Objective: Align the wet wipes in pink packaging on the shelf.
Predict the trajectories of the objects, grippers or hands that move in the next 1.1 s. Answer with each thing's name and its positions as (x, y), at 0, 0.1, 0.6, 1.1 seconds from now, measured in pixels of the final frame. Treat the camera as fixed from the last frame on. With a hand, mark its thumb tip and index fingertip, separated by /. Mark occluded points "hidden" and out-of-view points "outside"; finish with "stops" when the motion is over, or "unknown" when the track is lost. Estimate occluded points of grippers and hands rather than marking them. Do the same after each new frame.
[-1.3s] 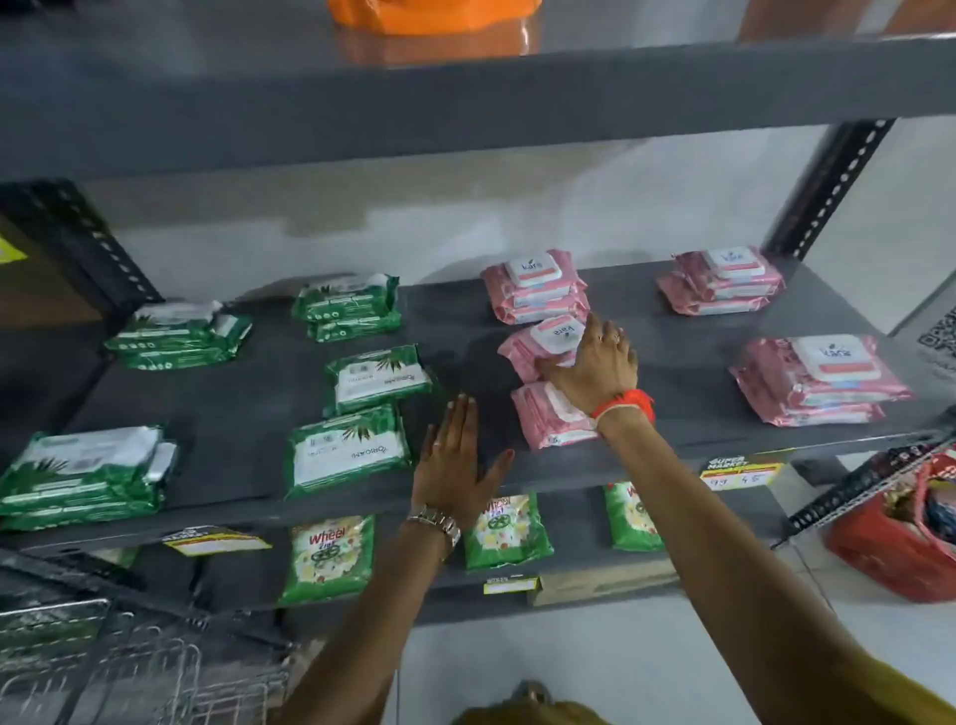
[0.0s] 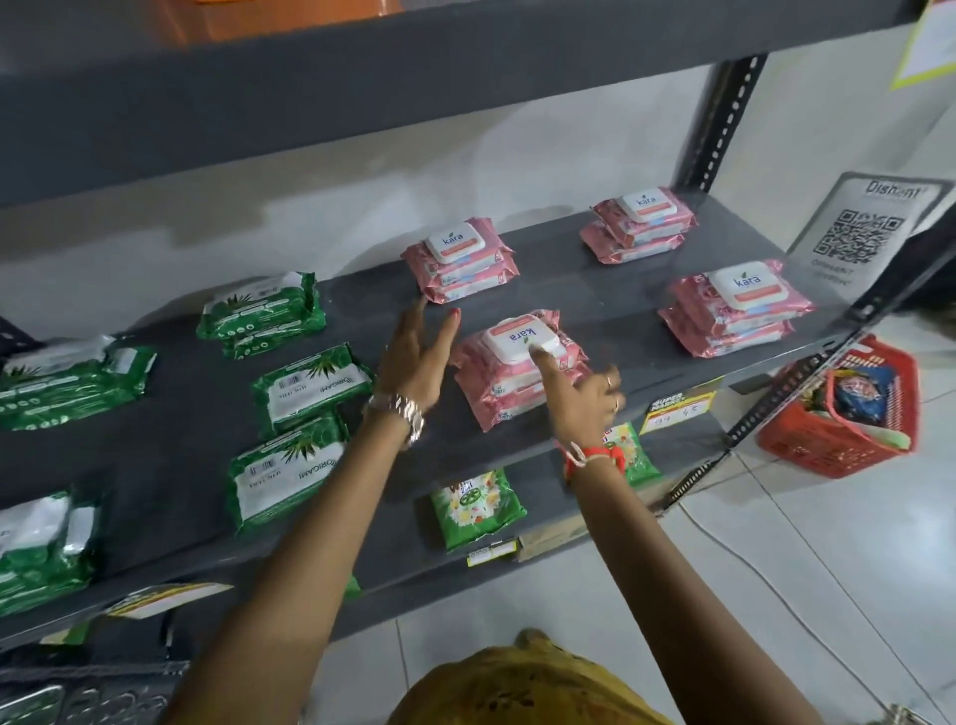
left hand: (460, 310)/(426, 294) (486, 276)/(458, 276) (512, 356)/(518, 390) (477, 320)/(426, 324)
right hand: (532, 348)/(609, 369) (531, 354)/(588, 395) (613, 336)/(613, 342) (555, 310)/(569, 330)

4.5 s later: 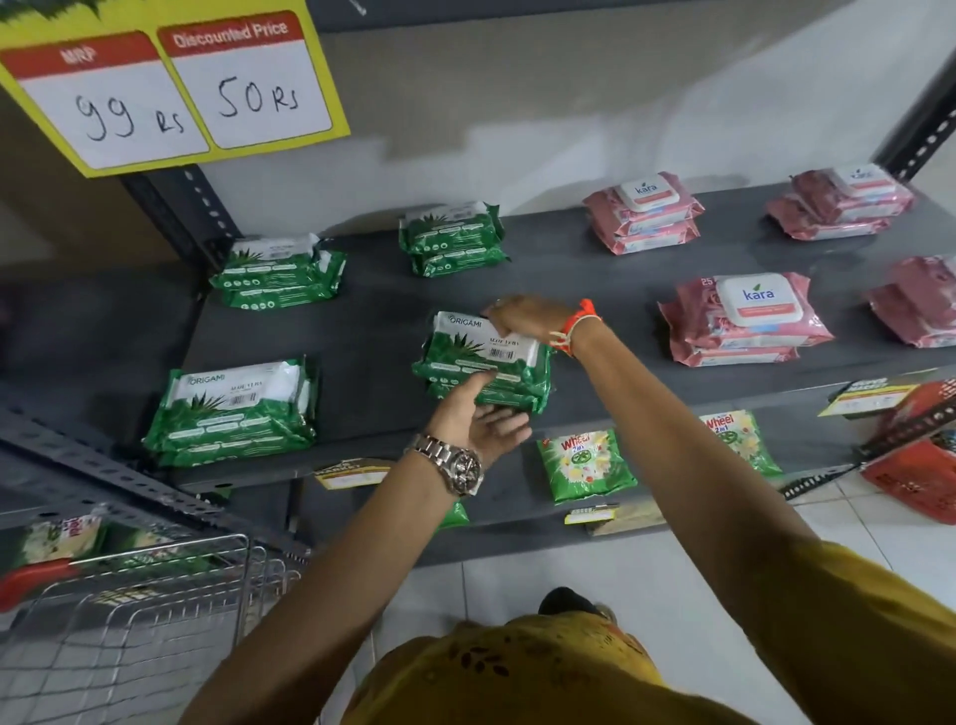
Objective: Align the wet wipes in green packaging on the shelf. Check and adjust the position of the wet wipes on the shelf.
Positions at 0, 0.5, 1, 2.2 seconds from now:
pink Kara wet wipe packs: (745, 315) (745, 315) (745, 315) (766, 310)
green Origami wet wipe packs: (484, 359) (483, 357) (482, 362) (503, 361)
left hand: (502, 371)/(504, 402) (436, 298)/(409, 332) (447, 332)/(428, 358) (546, 331)/(494, 302)
right hand: (547, 320)/(538, 319) (513, 334)/(533, 340) (524, 333)/(512, 346) (713, 285)/(712, 296)

